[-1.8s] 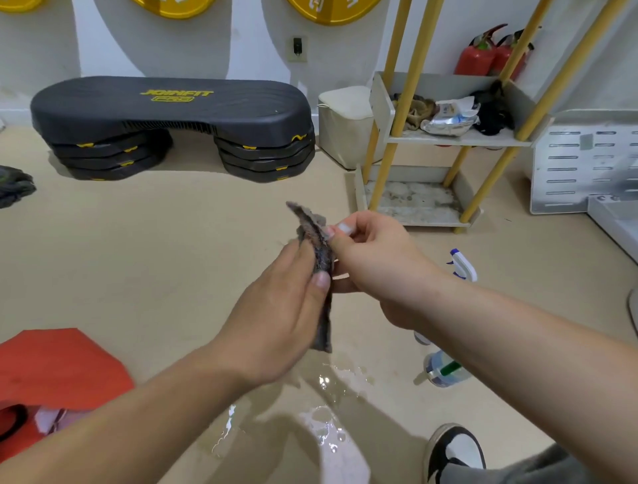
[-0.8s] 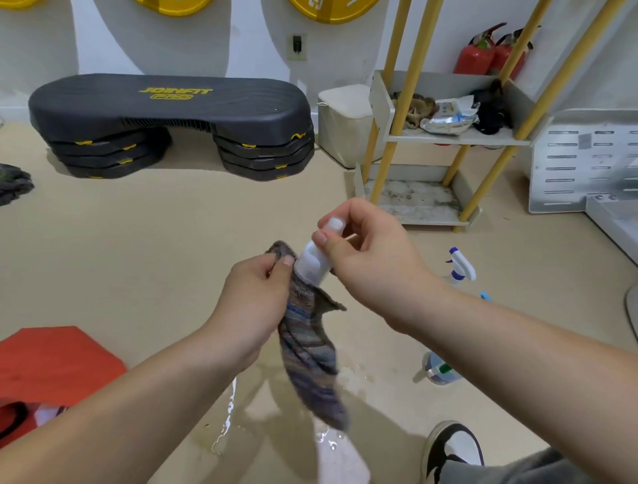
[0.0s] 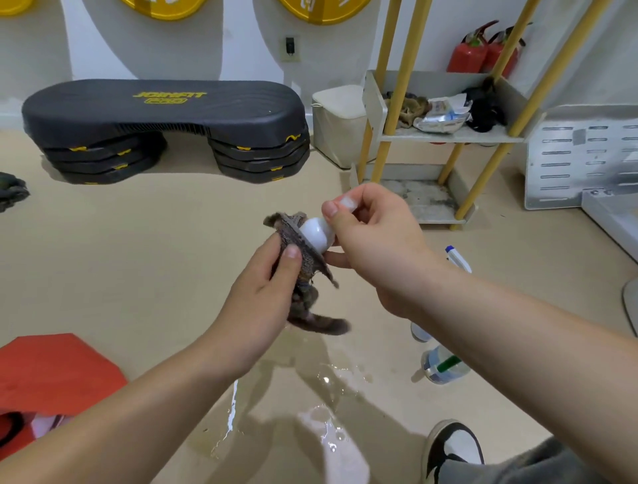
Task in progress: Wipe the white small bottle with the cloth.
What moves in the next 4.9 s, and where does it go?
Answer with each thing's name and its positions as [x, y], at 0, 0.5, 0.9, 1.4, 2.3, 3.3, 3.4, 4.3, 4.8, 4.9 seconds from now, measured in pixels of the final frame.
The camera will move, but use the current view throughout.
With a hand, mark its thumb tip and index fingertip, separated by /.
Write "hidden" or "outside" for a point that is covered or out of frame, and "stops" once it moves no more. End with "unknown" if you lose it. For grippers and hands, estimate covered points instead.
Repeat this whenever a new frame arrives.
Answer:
gray striped cloth: [304, 269] [305, 241] [304, 300] [232, 269] [300, 307] [309, 285] [314, 277] [305, 297] [301, 311] [302, 304]
small white spray bottle: [316, 236] [331, 217] [320, 233] [335, 222] [307, 257] [327, 244] [334, 241] hidden hidden hidden
left hand: [292, 246]/[312, 232] [294, 244]/[322, 247] [285, 235]/[319, 244] [304, 246]/[323, 224] [277, 238]/[302, 259] [301, 284]/[325, 241] [307, 283]/[313, 220] [319, 264]/[321, 265] [298, 242]/[319, 267] [289, 244]/[311, 273]
right hand: [327, 200]/[337, 212] [313, 212]/[325, 224] [336, 197]/[346, 209] [315, 214]/[324, 230] [311, 223]/[317, 236] [327, 211]/[342, 225] [327, 212]/[335, 238] [304, 227]/[327, 243] [309, 245]/[316, 255] [323, 227]/[334, 237]

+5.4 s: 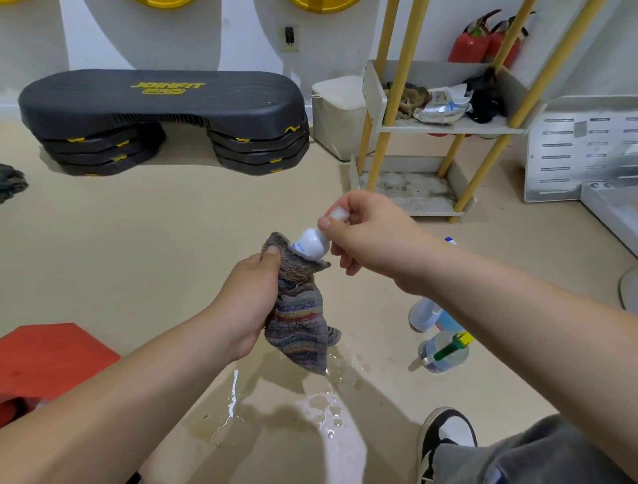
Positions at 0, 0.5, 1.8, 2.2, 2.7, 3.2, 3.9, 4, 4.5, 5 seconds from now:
gray striped cloth: [297, 304] [299, 329] [323, 338] [280, 343] [269, 327] [270, 322] [246, 265] [259, 264] [287, 292] [295, 302]
small white spray bottle: [311, 245] [366, 281] hidden [400, 311] [400, 311] [400, 311] [400, 311] [400, 311] hidden hidden
small white spray bottle: hidden hidden [294, 299] [294, 299] [292, 296] [303, 293] [300, 254] [302, 267] [313, 297] [317, 281]
left hand: [275, 249]/[301, 265] [315, 278]/[297, 294] [332, 323]/[326, 323] [278, 331]/[281, 327] [266, 311]/[267, 311] [261, 293]/[270, 303] [217, 191]/[241, 226] [234, 192]/[270, 237] [304, 235]/[325, 252] [295, 229]/[340, 262]
right hand: [324, 218]/[330, 226] [371, 257]/[387, 259] [385, 303]/[389, 293] [310, 308]/[318, 303] [287, 301]/[292, 299] [296, 300]/[302, 296] [282, 239]/[294, 237] [279, 251]/[296, 248] [300, 278]/[311, 274] [298, 269]/[309, 258]

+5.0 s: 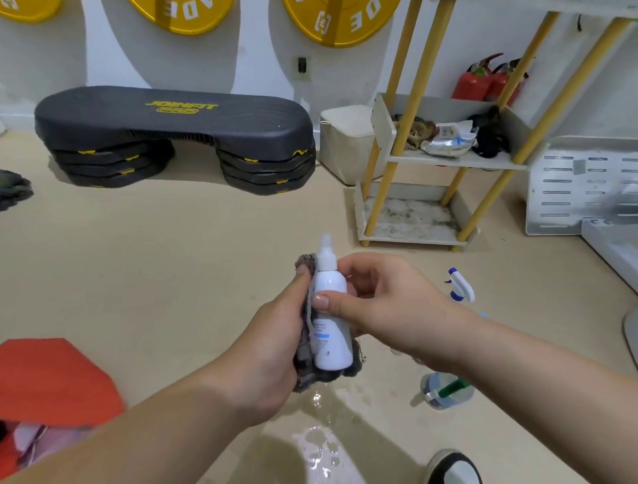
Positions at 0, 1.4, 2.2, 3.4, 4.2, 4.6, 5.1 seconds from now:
gray striped cloth: [306, 334] [322, 307] [315, 339] [276, 288] [317, 296] [334, 339] [311, 341]
small white spray bottle: [331, 314] [351, 269] [342, 321] [357, 287] [338, 304] [331, 269] [329, 286]
left hand: [310, 259]/[353, 294] [306, 284]/[327, 297] [325, 276]/[350, 280] [257, 213]/[280, 253] [314, 258]/[344, 259] [317, 267]/[347, 282] [299, 267]/[323, 287]
right hand: [312, 301]/[322, 289] [328, 273]/[351, 262] [331, 303]/[311, 292] [338, 299]/[348, 286] [331, 281]/[329, 286] [348, 243]/[354, 251] [359, 229]/[369, 250]

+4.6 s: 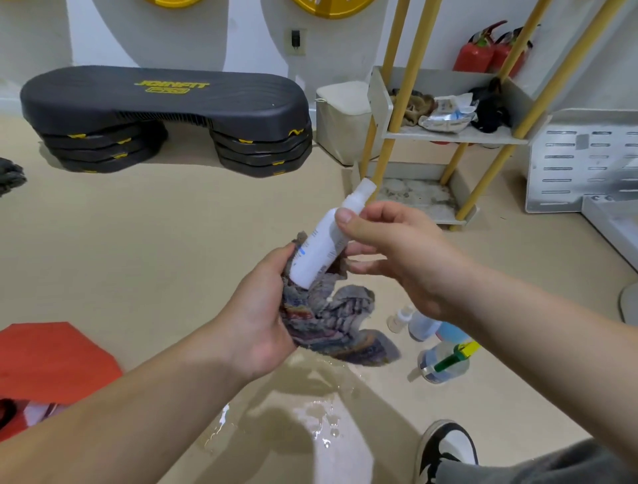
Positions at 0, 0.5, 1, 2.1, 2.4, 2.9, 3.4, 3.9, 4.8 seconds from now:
gray striped cloth: [327, 314] [304, 316] [320, 325] [319, 282] [339, 373] [286, 378] [321, 354] [326, 348] [254, 333]
small white spray bottle: [323, 245] [320, 261] [317, 277] [342, 266] [352, 292] [380, 320] [390, 317] [387, 319] [382, 323]
small white spray bottle: hidden hidden hidden hidden hidden hidden [282, 305] [282, 305] [271, 298]
left hand: [309, 244]/[340, 258] [291, 244]/[315, 263] [313, 238]/[343, 260] [320, 263]/[344, 261] [323, 306]/[344, 317] [327, 346]/[313, 330] [326, 326]/[327, 330] [334, 323]/[333, 327] [251, 308]/[251, 312]
right hand: [339, 218]/[346, 227] [350, 204]/[361, 225] [342, 215]/[347, 226] [343, 221]/[365, 235] [355, 254]/[377, 260] [379, 298]/[394, 299] [397, 307]/[402, 303] [386, 315]/[386, 305] [270, 305]/[281, 301]

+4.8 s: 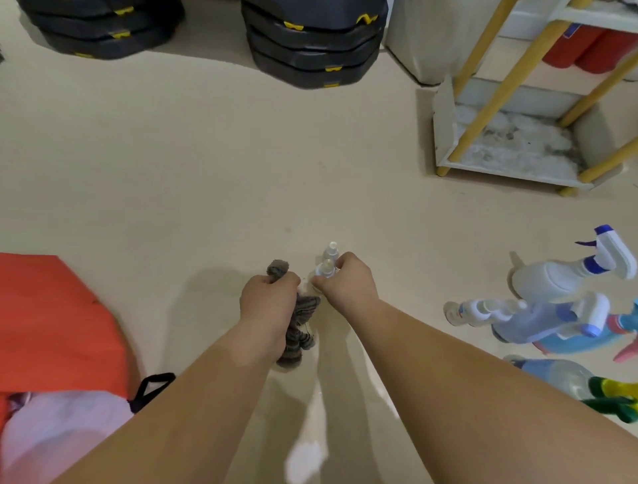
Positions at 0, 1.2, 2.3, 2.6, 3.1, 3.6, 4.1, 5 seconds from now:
gray striped cloth: [297, 319] [542, 381] [534, 416] [458, 271] hidden hidden outside outside
right hand: [317, 275]/[332, 270] outside [591, 307]/[624, 357] outside outside/[629, 372] outside outside outside

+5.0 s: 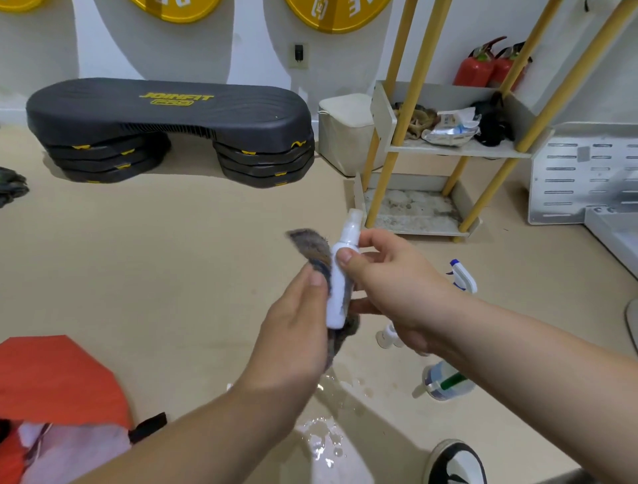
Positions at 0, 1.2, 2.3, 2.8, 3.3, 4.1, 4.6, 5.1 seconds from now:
gray striped cloth: [317, 257] [316, 358] [322, 239] [327, 237] [313, 345] [324, 319] [332, 353] [329, 351]
small white spray bottle: [341, 279] [324, 283] [353, 246] [366, 235] [322, 266] [333, 284] [331, 290] [334, 297]
left hand: [319, 270]/[352, 261] [315, 284]/[341, 301] [335, 279]/[347, 303] [339, 287]/[353, 282] [294, 257]/[321, 273] [312, 271]/[327, 299] [311, 285]/[335, 292] [314, 279]/[337, 296]
right hand: [339, 251]/[336, 248] [347, 234]/[338, 243] [340, 244]/[341, 255] [347, 229]/[357, 242] [356, 224]/[355, 239] [343, 250]/[339, 258] [366, 248]/[350, 244] [367, 250]/[342, 234]

